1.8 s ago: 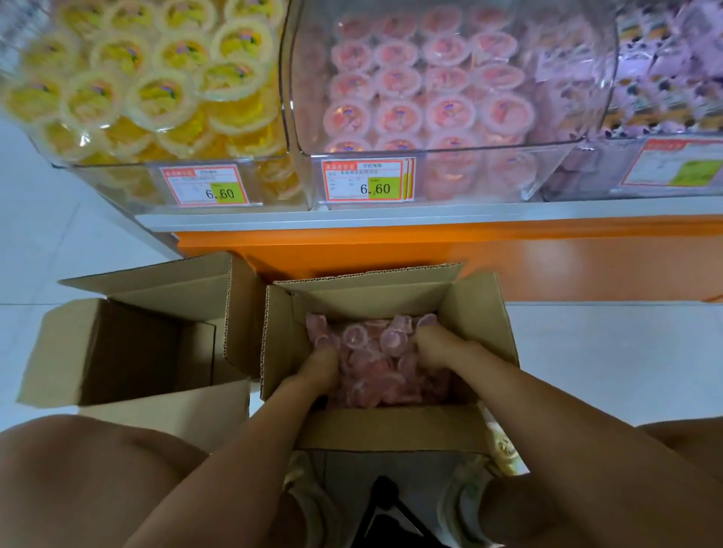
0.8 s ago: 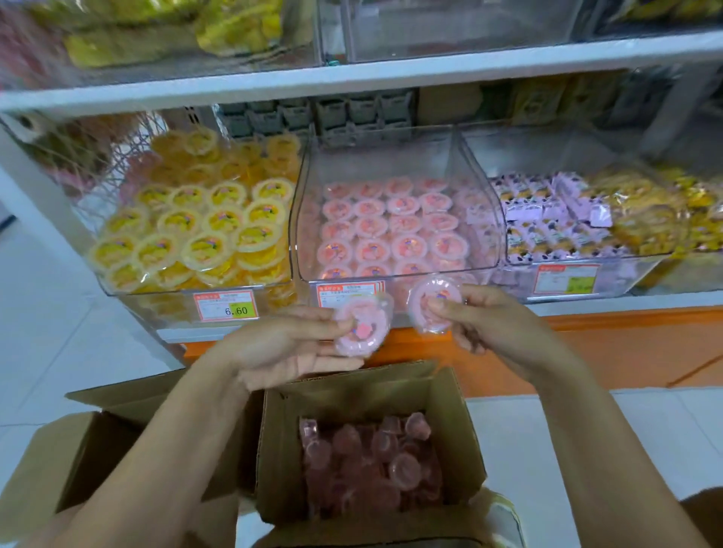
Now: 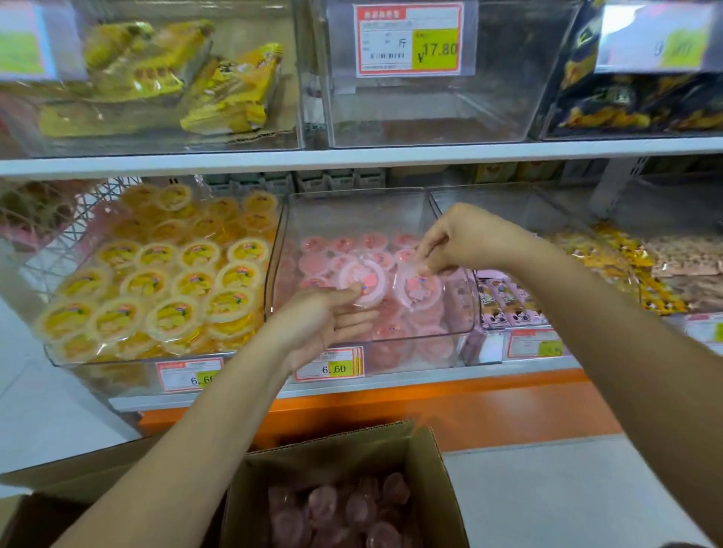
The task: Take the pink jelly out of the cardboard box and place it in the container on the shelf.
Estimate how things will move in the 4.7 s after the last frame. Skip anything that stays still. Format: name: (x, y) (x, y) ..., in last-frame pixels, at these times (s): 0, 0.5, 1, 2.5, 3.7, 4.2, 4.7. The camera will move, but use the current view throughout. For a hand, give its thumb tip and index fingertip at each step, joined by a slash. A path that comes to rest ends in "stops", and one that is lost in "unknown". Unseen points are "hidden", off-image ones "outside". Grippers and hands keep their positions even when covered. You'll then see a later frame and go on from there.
pink jelly cup: (417, 287) (437, 327) (439, 328) hidden (439, 321) stops
pink jelly cup: (361, 281) (379, 292) (368, 283) (314, 237) (313, 229) stops
left hand: (367, 290)/(374, 293) (373, 295)/(382, 318) (368, 288)/(378, 300) (325, 317)/(330, 312) (309, 483)/(302, 495) unknown
right hand: (423, 273)/(415, 266) (432, 313)/(429, 298) (425, 316)/(424, 310) (311, 238)/(332, 233) (327, 471)/(343, 466) unknown

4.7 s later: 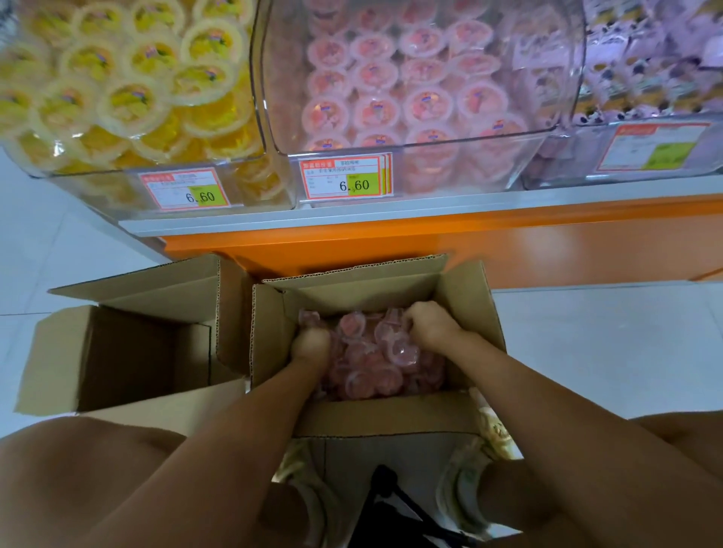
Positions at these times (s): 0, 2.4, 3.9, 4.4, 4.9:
left hand: (328, 327)/(312, 304) outside unknown
right hand: (415, 332)/(407, 334) outside unknown

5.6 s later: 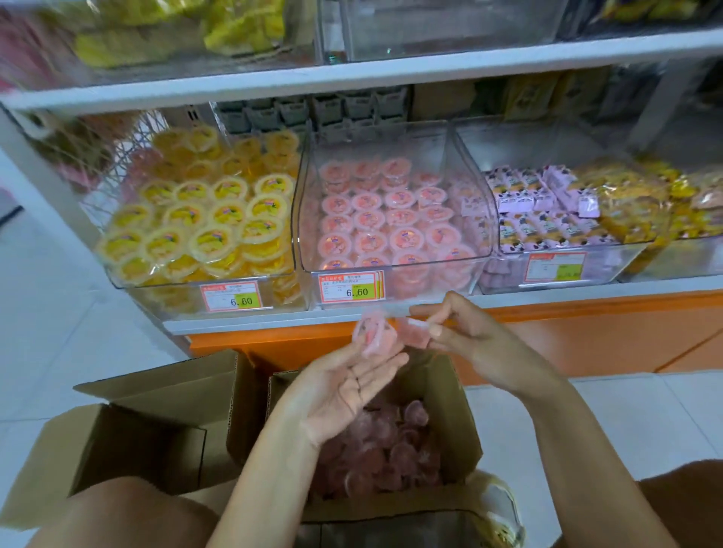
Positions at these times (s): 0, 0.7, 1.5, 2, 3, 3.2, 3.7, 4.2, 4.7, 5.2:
pink jelly cup: (373, 336) (381, 201) (358, 177) (347, 183) (347, 194) (336, 193) stops
pink jelly cup: (413, 332) (413, 227) (415, 172) (424, 161) stops
left hand: (373, 339)/(393, 336) (392, 206)/(410, 211) (365, 175)/(370, 175) (353, 181)/(360, 185) (345, 222)/(348, 226) (342, 244)/(339, 241) (336, 331)/(327, 332) (351, 477)/(343, 466) (368, 461)/(339, 438) (347, 381)/(349, 365)
right hand: (427, 324)/(435, 330) (415, 222)/(418, 176) (407, 183)/(412, 180) (417, 162)/(414, 156) (353, 199)/(355, 200) (340, 205)/(344, 205) (371, 258)/(375, 249) (402, 434)/(404, 431) (413, 431)/(411, 436) (400, 349)/(384, 337)

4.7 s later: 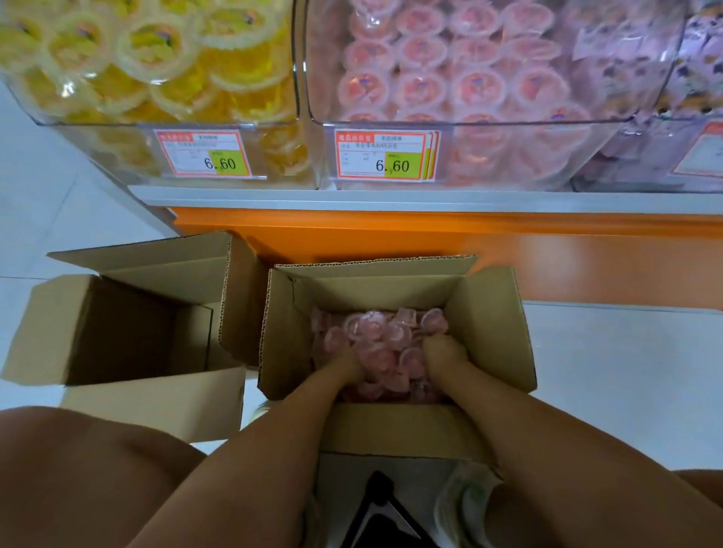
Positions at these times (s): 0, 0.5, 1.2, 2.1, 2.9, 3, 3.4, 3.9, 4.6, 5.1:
pink jelly cup: hidden (361, 266) outside outside outside outside (430, 3) outside stops
pink jelly cup: hidden (433, 249) outside outside outside outside (478, 1) outside stops
left hand: (376, 365)/(348, 337) (363, 289)/(368, 269) (453, 29)/outside outside/(448, 13) (453, 4)/(455, 0) (447, 1)/(449, 1) (422, 22)/(430, 31) outside (346, 333)/(343, 330) (373, 327)/(364, 323)
right hand: (430, 342)/(426, 346) (440, 258)/(421, 239) outside outside (495, 1)/(501, 0) (491, 9)/(498, 9) (476, 18)/(500, 7) outside (412, 335)/(413, 326) (412, 320)/(411, 316)

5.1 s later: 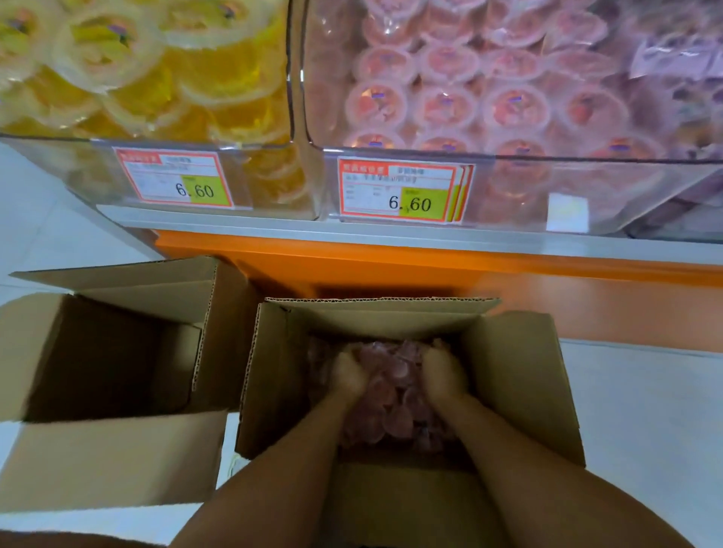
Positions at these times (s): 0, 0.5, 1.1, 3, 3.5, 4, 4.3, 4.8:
pink jelly cup: hidden hidden (423, 347) hidden hidden (385, 26) stops
pink jelly cup: hidden hidden (494, 322) hidden (573, 25) outside outside outside
left hand: (375, 362)/(366, 355) (373, 366)/(363, 363) (435, 358)/(427, 333) unknown
right hand: (419, 356)/(417, 349) (411, 358)/(420, 347) (515, 318)/(478, 289) unknown

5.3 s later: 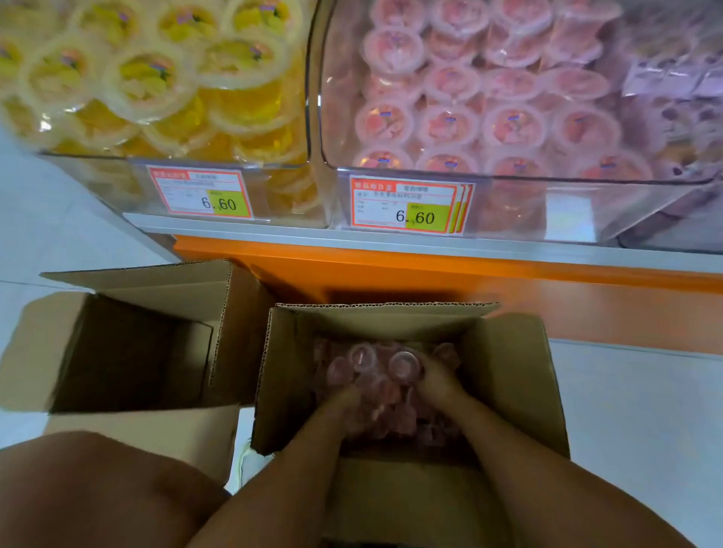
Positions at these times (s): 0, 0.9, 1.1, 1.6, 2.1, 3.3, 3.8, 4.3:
pink jelly cup: hidden (391, 360) (392, 342) (413, 223) outside (458, 48) stops
pink jelly cup: hidden (437, 347) (445, 346) (599, 330) (697, 8) (526, 49) stops
left hand: (366, 384)/(379, 388) (391, 372)/(409, 370) (387, 357)/(425, 356) (420, 271)/(496, 276) outside/(548, 11) (492, 72)/(483, 87) (381, 357)/(379, 366) (355, 367)/(350, 358)
right hand: (415, 374)/(409, 362) (431, 367)/(422, 348) (442, 368)/(425, 318) (544, 331)/(562, 290) (663, 30)/outside (572, 41)/(624, 1) (428, 388)/(430, 393) (434, 360)/(447, 342)

